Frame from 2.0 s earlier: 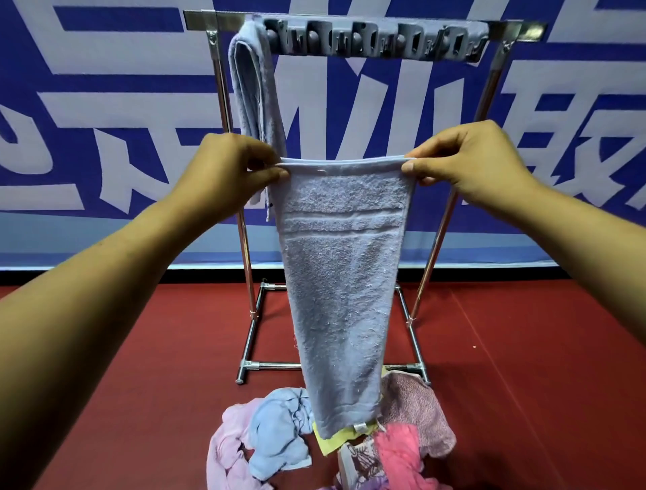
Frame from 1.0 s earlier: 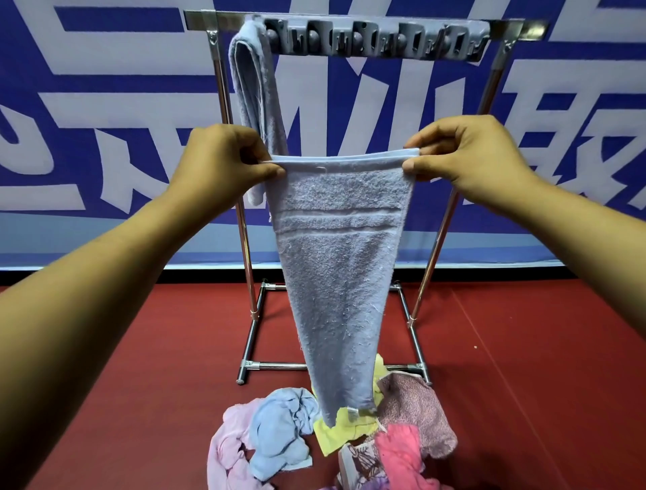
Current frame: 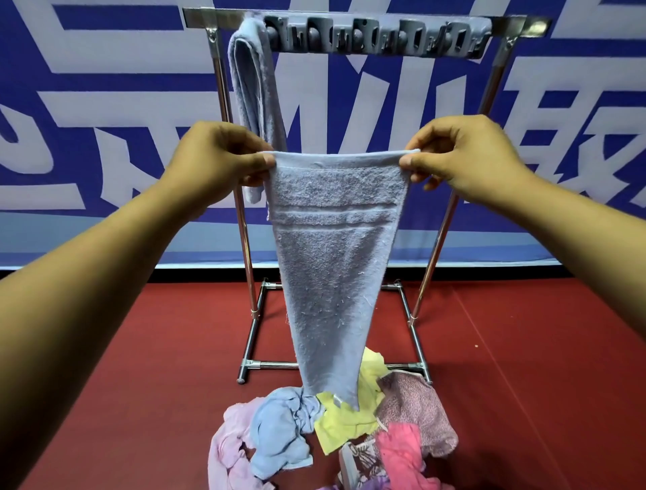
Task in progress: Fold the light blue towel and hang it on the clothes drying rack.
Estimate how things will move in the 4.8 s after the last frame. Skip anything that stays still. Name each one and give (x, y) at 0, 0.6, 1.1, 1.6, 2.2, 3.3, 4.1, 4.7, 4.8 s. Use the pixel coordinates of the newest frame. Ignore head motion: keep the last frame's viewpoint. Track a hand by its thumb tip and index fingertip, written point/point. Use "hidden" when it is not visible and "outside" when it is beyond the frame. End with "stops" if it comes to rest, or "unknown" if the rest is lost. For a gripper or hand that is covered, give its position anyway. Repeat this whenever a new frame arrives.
light blue towel: (333, 271) (341, 279) (340, 278) (347, 287) (354, 295) (347, 293) (360, 299) (355, 284) (354, 282)
left hand: (272, 157)/(275, 151) (274, 160)/(280, 153) (274, 155)/(286, 150) (297, 152)/(308, 148) (335, 147)/(342, 147) (351, 157)/(353, 155) (357, 170)/(353, 167) (342, 192)/(323, 194) (335, 187)/(319, 184)
right hand: (402, 158)/(404, 155) (410, 156)/(406, 153) (418, 152)/(405, 151) (410, 153)/(397, 153) (385, 157)/(371, 155) (358, 164)/(352, 148) (370, 163)/(371, 153) (372, 166)/(375, 155) (375, 166)/(375, 151)

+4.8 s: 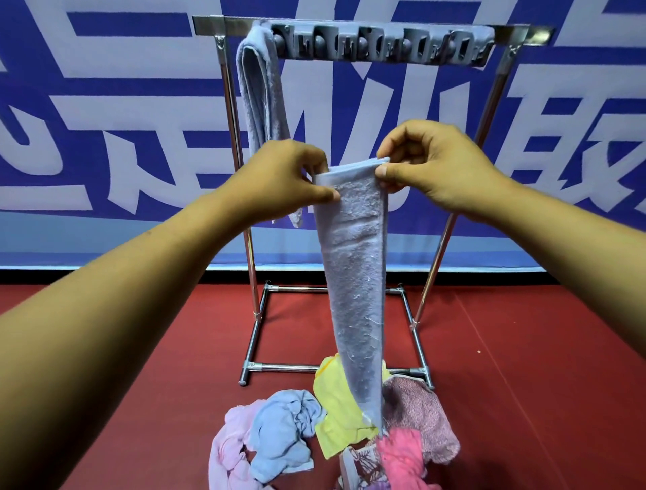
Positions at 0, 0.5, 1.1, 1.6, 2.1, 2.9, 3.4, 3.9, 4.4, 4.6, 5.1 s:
light blue towel: (357, 285) (334, 291) (338, 284) (345, 285) (357, 293) (342, 279) (351, 283) (356, 295) (360, 309) (358, 308) (347, 301)
left hand: (339, 192)/(324, 189) (331, 182)/(319, 166) (317, 159)/(312, 158) (336, 196)/(352, 202) (354, 183)/(369, 187) (342, 170)/(356, 169) (336, 166)/(350, 167) (345, 215)/(345, 184) (347, 239)/(357, 226) (350, 238)/(359, 224) (353, 232)/(356, 210)
right hand: (379, 171)/(379, 157) (371, 167)/(367, 166) (364, 160)/(354, 147) (370, 152)/(359, 134) (388, 152)/(383, 135) (364, 224)/(359, 228) (368, 215)/(358, 223) (369, 202)/(362, 213) (378, 199)/(367, 213) (381, 201)/(368, 216) (371, 218)/(355, 211)

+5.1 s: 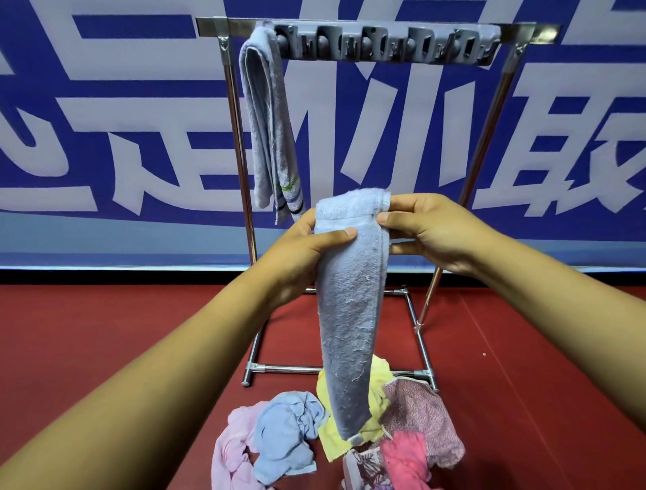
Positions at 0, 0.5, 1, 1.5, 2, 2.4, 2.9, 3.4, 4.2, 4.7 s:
light blue towel: (350, 303) (356, 309) (347, 304) (345, 303) (355, 302) (358, 304) (357, 312) (347, 299) (364, 309) (343, 307)
left hand: (356, 234)/(359, 211) (359, 230)/(352, 207) (351, 222)/(347, 205) (347, 223)/(342, 199) (345, 236)/(348, 208) (351, 235)/(345, 207) (351, 222)/(332, 202) (343, 221)/(315, 203) (350, 240)/(358, 211) (345, 229)/(350, 204)
right hand: (375, 219)/(358, 212) (371, 215)/(382, 209) (376, 227)/(378, 223) (370, 217)/(377, 218) (375, 202)/(380, 203) (394, 195)/(402, 180) (367, 235)/(388, 218) (373, 228)/(377, 208) (385, 209)/(393, 187) (371, 245)/(371, 206)

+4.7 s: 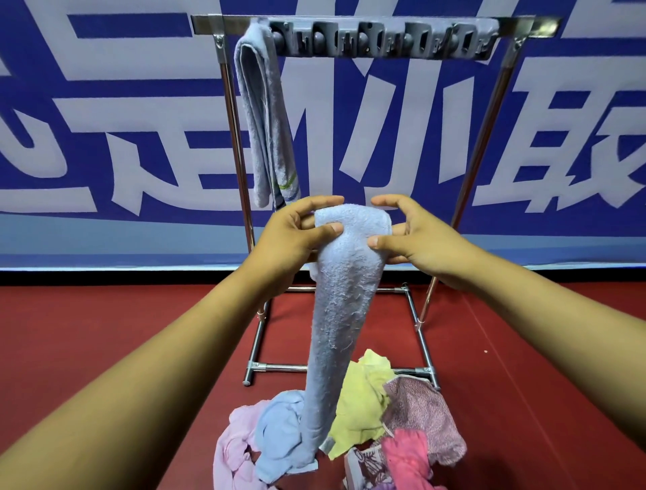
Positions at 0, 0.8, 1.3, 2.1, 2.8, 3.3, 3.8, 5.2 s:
light blue towel: (340, 306) (352, 303) (355, 308) (353, 293) (364, 305) (351, 298) (374, 308) (368, 287)
left hand: (341, 228)/(346, 202) (331, 247)/(308, 223) (343, 251)/(346, 211) (337, 223)/(338, 208) (345, 241)/(333, 212) (342, 232)/(333, 212) (359, 237)/(348, 215) (360, 223)/(352, 179)
right hand: (368, 243)/(368, 203) (370, 224)/(372, 198) (376, 215)/(384, 187) (369, 240)/(372, 196) (376, 229)/(389, 212) (375, 231)/(395, 214) (386, 227)/(412, 212) (391, 224)/(406, 174)

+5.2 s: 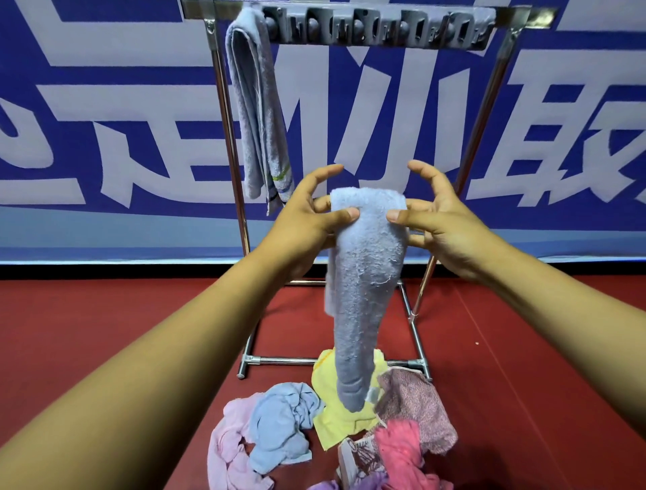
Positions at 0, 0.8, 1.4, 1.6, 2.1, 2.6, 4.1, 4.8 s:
light blue towel: (362, 278) (371, 286) (352, 284) (351, 282) (373, 286) (347, 288) (353, 274) (348, 277)
left hand: (355, 213)/(347, 169) (343, 245)/(333, 190) (341, 218)/(339, 186) (342, 216)/(334, 193) (344, 257)/(337, 206) (341, 227)/(334, 191) (350, 203)/(345, 188) (356, 219)/(345, 204)
right hand: (386, 215)/(401, 164) (379, 212)/(383, 173) (370, 223)/(377, 178) (370, 223)/(374, 183) (374, 220)/(380, 180) (367, 241)/(374, 191) (382, 209)/(368, 195) (357, 214)/(360, 217)

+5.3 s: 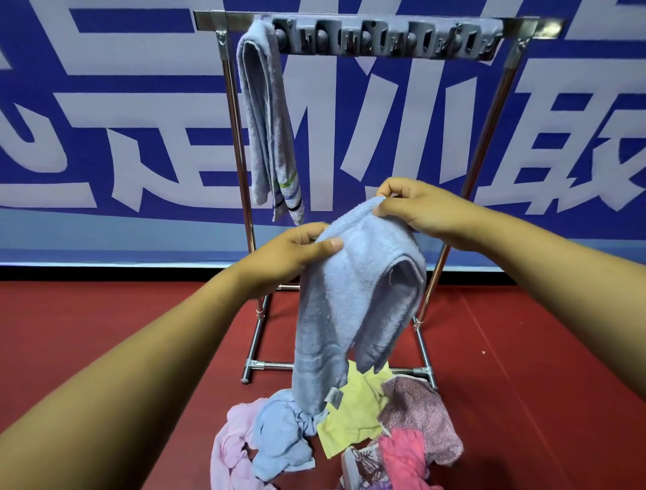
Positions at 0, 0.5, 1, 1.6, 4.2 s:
light blue towel: (355, 278) (354, 258) (347, 238) (345, 168) (312, 127)
left hand: (340, 242)/(348, 247) (328, 216)/(338, 227) (314, 189)/(325, 190) (320, 97)/(331, 111) (313, 97)/(316, 108)
right hand: (370, 209)/(373, 211) (370, 224)/(388, 238) (365, 179)/(360, 189) (361, 107)/(354, 104) (320, 86)/(313, 77)

